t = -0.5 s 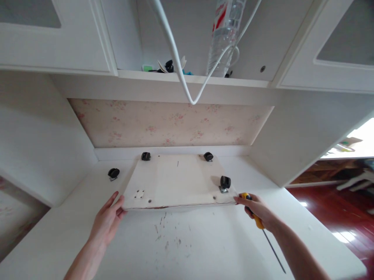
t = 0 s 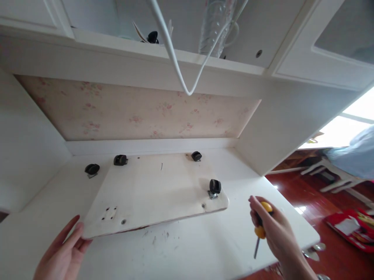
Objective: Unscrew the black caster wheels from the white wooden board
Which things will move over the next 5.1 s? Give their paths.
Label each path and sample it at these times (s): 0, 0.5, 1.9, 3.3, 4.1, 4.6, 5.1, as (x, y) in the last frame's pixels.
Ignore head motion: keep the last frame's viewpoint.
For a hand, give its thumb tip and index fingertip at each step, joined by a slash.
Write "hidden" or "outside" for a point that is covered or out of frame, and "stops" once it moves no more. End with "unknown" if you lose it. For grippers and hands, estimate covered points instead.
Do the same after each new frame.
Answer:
yellow and black screwdriver: (260, 230) (240, 194) (228, 190) (227, 189) (220, 187) (222, 187) (224, 185)
white wooden board with casters: (160, 193) (161, 189) (156, 187) stops
right hand: (251, 199)/(249, 204) (283, 182)/(259, 186) (250, 177)/(251, 181) (226, 176)/(236, 185) (218, 189)/(226, 189) (224, 190)/(221, 181) (223, 175)/(231, 177)

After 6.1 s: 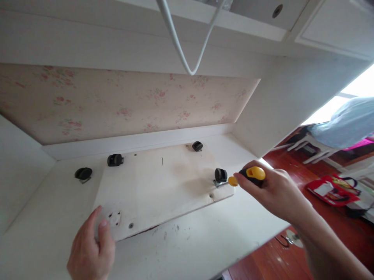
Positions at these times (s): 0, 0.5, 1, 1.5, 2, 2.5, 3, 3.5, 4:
yellow and black screwdriver: (238, 180) (239, 187) (240, 182) (235, 185) (237, 179) (242, 189) (240, 182) (231, 180) (235, 181)
right hand: (235, 175)/(245, 179) (244, 196)/(238, 191) (236, 177)/(240, 180) (232, 173)/(236, 182) (227, 183)/(235, 186) (259, 176)/(249, 187) (252, 169)/(252, 181) (234, 172)/(236, 181) (244, 178)/(246, 185)

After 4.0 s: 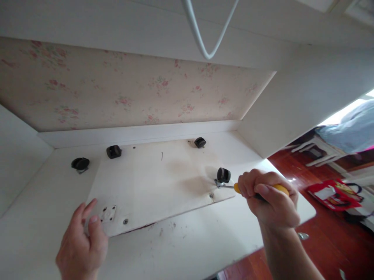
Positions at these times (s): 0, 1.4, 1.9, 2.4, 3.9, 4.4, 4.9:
right hand: (255, 185)/(258, 194) (288, 210)/(268, 196) (294, 189)/(261, 197) (264, 183)/(253, 194) (245, 197)/(249, 189) (240, 189)/(246, 183) (241, 188)/(246, 180)

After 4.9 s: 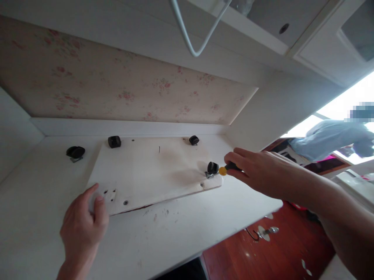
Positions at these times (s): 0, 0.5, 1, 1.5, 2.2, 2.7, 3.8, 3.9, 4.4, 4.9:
right hand: (226, 168)/(230, 164) (227, 172)/(226, 165) (228, 170)/(231, 165) (228, 162)/(238, 157) (226, 167)/(223, 160) (226, 167)/(221, 157) (232, 163)/(221, 153) (229, 167)/(220, 156) (228, 160)/(225, 152) (231, 161)/(223, 153)

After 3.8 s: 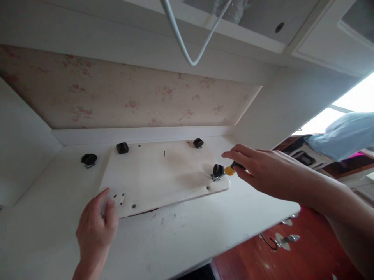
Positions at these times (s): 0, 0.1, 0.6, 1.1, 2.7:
right hand: (235, 165)/(223, 155) (232, 168)/(223, 158) (231, 162)/(228, 153) (234, 163)/(225, 155) (252, 167)/(234, 165)

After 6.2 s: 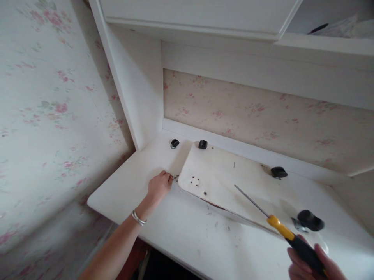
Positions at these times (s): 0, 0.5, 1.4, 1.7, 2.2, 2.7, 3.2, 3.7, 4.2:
yellow and black screwdriver: hidden (363, 260) outside outside outside outside outside outside outside
left hand: (171, 177)/(170, 180) (180, 194)/(179, 190) (269, 222)/(270, 210) (265, 220)/(272, 210) (266, 221)/(272, 211) (264, 224)/(272, 212) (264, 224)/(272, 212) stops

